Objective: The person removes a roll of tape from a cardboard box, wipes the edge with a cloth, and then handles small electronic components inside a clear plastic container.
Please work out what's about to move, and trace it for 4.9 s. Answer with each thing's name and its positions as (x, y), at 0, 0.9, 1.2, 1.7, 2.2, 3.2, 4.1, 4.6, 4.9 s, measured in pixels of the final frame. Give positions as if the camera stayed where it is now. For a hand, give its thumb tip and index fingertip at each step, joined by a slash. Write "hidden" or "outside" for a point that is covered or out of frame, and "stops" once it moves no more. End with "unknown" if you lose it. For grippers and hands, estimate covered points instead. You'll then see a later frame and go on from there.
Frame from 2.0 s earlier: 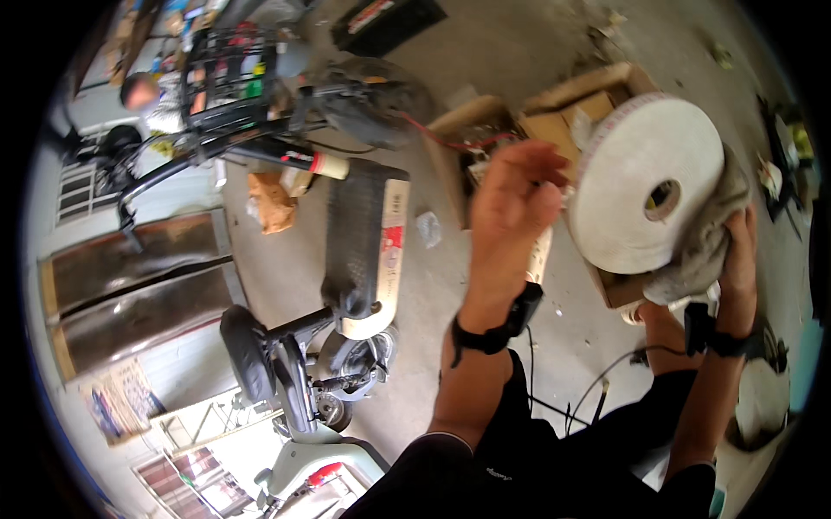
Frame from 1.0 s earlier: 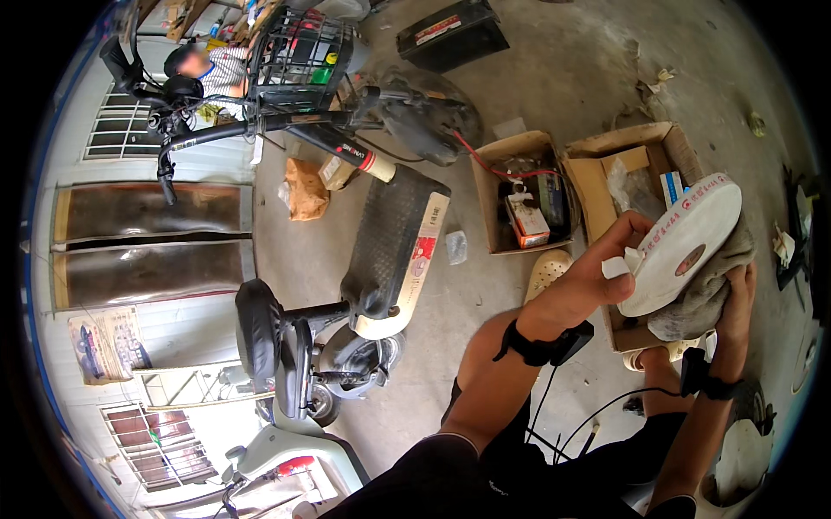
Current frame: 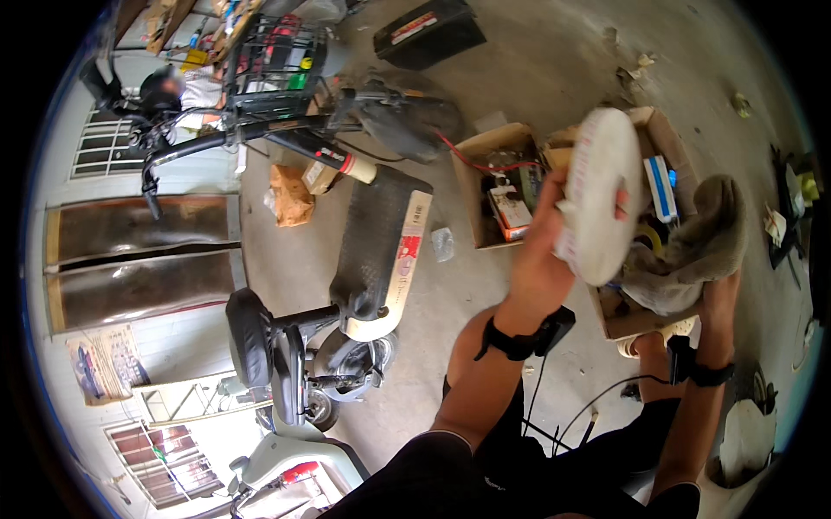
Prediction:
large white tape roll: (601, 196) (609, 213) (621, 191) (634, 196) (637, 216) (597, 195) (606, 180) (629, 181) (638, 184)
grey-brown cloth: (688, 249) (654, 275) (624, 270) (637, 259) (663, 238) (680, 266) (685, 264) stops
left hand: (547, 214)/(584, 166) (575, 220)/(593, 172) (581, 216)/(607, 186) (614, 239)/(625, 194) (611, 250)/(625, 187) (487, 205)/(565, 165) (583, 203)/(549, 162) (622, 227)/(576, 168) (644, 254)/(599, 173)
right hand: (711, 247)/(711, 222) (614, 323)/(610, 285) (600, 325)/(590, 287) (600, 302)/(602, 260) (641, 263)/(637, 238) (673, 242)/(647, 225) (691, 259)/(678, 227) (668, 258)/(661, 225) (686, 253)/(671, 224)

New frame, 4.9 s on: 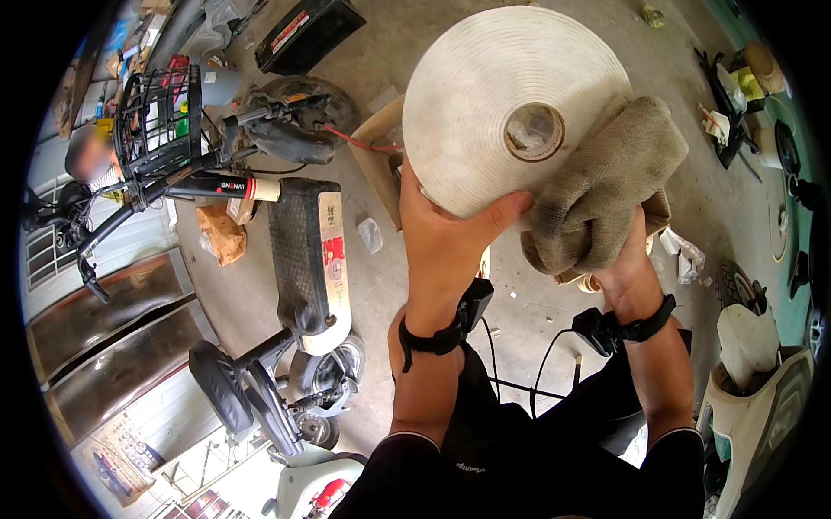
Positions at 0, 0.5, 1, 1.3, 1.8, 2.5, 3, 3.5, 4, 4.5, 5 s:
large white tape roll: (517, 117) (518, 112) (521, 117) (479, 107) (500, 144) (508, 193) (517, 232) (523, 229) (543, 228) (542, 213) (534, 214)
grey-brown cloth: (604, 186) (605, 188) (607, 196) (629, 198) (617, 185) (633, 178) (626, 187) (631, 183) (654, 182) (650, 177) (647, 181)
left hand: (536, 198)/(459, 121) (533, 198)/(485, 133) (531, 201)/(483, 136) (481, 181)/(413, 135) (461, 204)/(429, 139) (454, 206)/(462, 160) (425, 183)/(490, 170) (443, 197)/(501, 173) (418, 294)/(505, 207) (439, 235)/(497, 175) (430, 172)/(488, 160)
right hand: (605, 179)/(580, 151) (604, 182)/(578, 158) (615, 185)/(580, 162) (626, 181)/(595, 147) (607, 186)/(593, 144) (624, 166)/(611, 131) (620, 185)/(613, 143) (635, 175)/(614, 143) (658, 171)/(631, 145) (654, 170)/(631, 142) (638, 182)/(631, 146)

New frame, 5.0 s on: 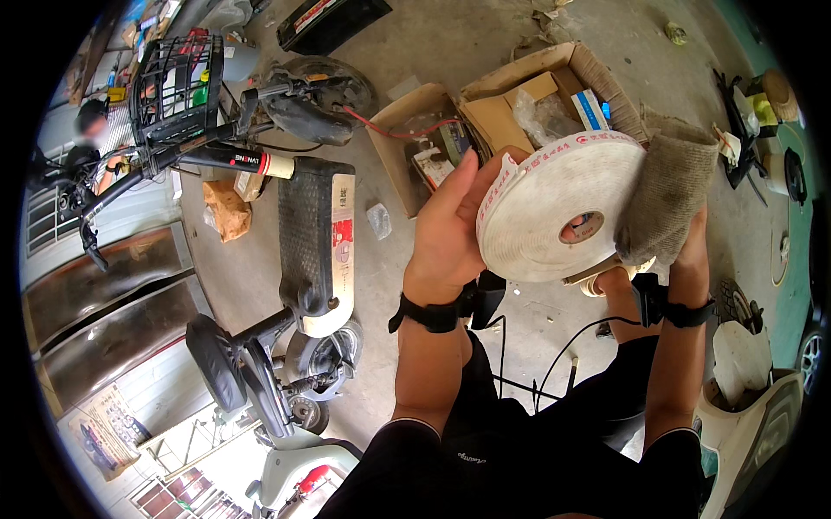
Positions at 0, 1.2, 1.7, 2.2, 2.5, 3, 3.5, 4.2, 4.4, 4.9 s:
large white tape roll: (562, 208) (561, 213) (559, 219) (552, 196) (541, 173) (580, 170) (558, 162) (593, 161) (627, 178) (522, 124)
grey-brown cloth: (666, 189) (662, 191) (660, 192) (654, 183) (633, 180) (662, 178) (643, 175) (678, 193) (699, 183) (573, 149)
left hand: (472, 155)/(526, 151) (507, 193)/(547, 153) (511, 217)/(540, 163) (485, 208)/(530, 146) (465, 199)/(498, 126) (493, 205)/(535, 123) (477, 179)/(502, 122) (607, 249)/(631, 196) (622, 279)/(643, 198) (530, 166)/(544, 147)
right hand: (658, 189)/(653, 155) (650, 193)/(649, 158) (643, 200)/(647, 167) (658, 170)/(634, 141) (648, 164)/(623, 143) (677, 174)/(645, 148) (649, 166)/(639, 141) (655, 180)/(640, 149) (667, 181)/(645, 154) (577, 195)/(576, 153)

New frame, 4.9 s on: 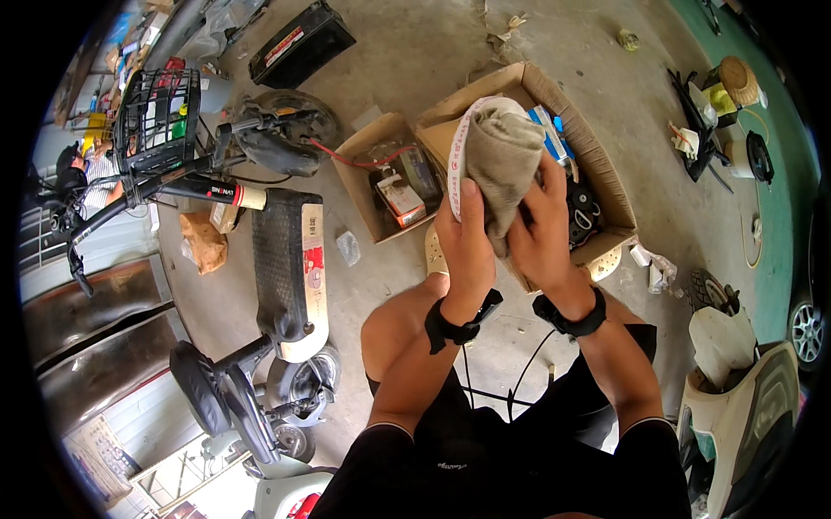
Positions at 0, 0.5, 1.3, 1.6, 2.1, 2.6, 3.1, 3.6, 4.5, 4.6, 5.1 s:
large white tape roll: (467, 145) (535, 196) (510, 177) (560, 223) (409, 148) (446, 158) (475, 137) stops
grey-brown cloth: (504, 162) (594, 142) (599, 167) (582, 133) (613, 160) (691, 175) (711, 182) (646, 193) (562, 208) (551, 220) (530, 242)
yellow tape roll: hidden hidden hidden hidden (542, 196) (542, 196) (542, 196) (534, 200) (462, 136) (424, 133) (359, 157)
left hand: (461, 181)/(478, 163) (530, 252)/(517, 191) (552, 240)/(540, 178) (580, 301)/(591, 241) (451, 171)/(412, 137) (472, 180)/(465, 152) (531, 197)/(520, 194) (529, 207)/(518, 209) (418, 146)/(414, 127) (403, 148)/(380, 128) (349, 176)/(339, 168)
right hand: (512, 202)/(505, 165) (590, 147)/(572, 130) (595, 165)/(559, 151) (630, 186)/(577, 162) (687, 170)/(666, 139) (725, 184)/(701, 147) (741, 203)/(729, 169) unknown

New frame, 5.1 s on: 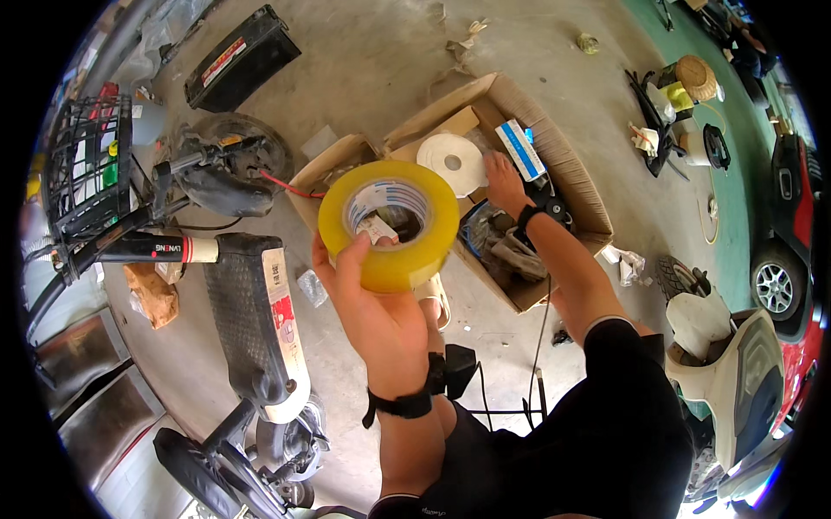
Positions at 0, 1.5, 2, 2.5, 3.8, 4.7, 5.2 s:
yellow tape roll: (388, 224) (587, 261) (592, 246) (613, 214) (621, 245) (607, 243) (605, 240)
clear plastic container with hinged lid: hidden (624, 240) (592, 231) (610, 257) (611, 247) (597, 237) (598, 240)
small black relay: hidden hidden hidden hidden (606, 261) (580, 274) (584, 275)
small black relay: hidden hidden hidden hidden (626, 284) (609, 279) (613, 281)
left hand: (359, 243)/(331, 224) (545, 240)/(520, 195) (572, 259)/(551, 211) (591, 293)/(564, 205) (591, 285)/(580, 217) (571, 273)/(576, 205) (580, 265)/(585, 206)
right hand: (491, 180)/(488, 156) (671, 271)/(598, 220) (617, 263)/(594, 212) (641, 230)/(585, 262) (695, 237)/(658, 200) (599, 304)/(605, 264) (592, 289)/(607, 267)

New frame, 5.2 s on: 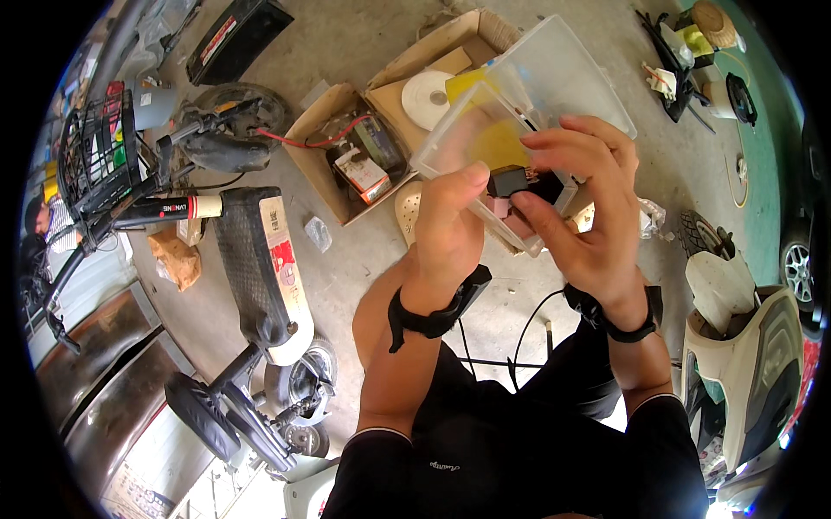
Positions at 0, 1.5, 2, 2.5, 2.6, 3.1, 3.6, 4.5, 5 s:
yellow tape roll: (484, 117) (502, 132) (497, 136) (484, 136) (482, 137) (488, 137) (484, 136) (485, 135) (476, 145)
small black relay: (508, 180) (515, 155) (514, 160) (496, 156) (499, 156) (500, 159) (502, 162) (496, 154) (487, 144)
small black relay: (547, 187) (543, 192) (539, 201) (530, 193) (532, 192) (517, 164) (520, 173) (512, 168) (501, 165)
small black relay: hidden (515, 203) (511, 212) (499, 209) (500, 211) (512, 215) (508, 208) (511, 195) (498, 199)
left hand: (477, 159)/(507, 102) (433, 135)/(514, 112) (442, 144)/(509, 117) (407, 148)/(489, 111) (409, 149)/(488, 114) (432, 149)/(508, 121) (442, 157)/(500, 121) (443, 143)/(500, 127) (420, 139)/(489, 113)
right hand: (528, 201)/(533, 168) (551, 198)/(561, 174) (543, 213)/(544, 190) (541, 204)/(559, 190) (536, 204)/(557, 188) (531, 194)/(549, 171) (530, 201)/(530, 137) (534, 210)/(536, 189) (525, 231)/(517, 212)

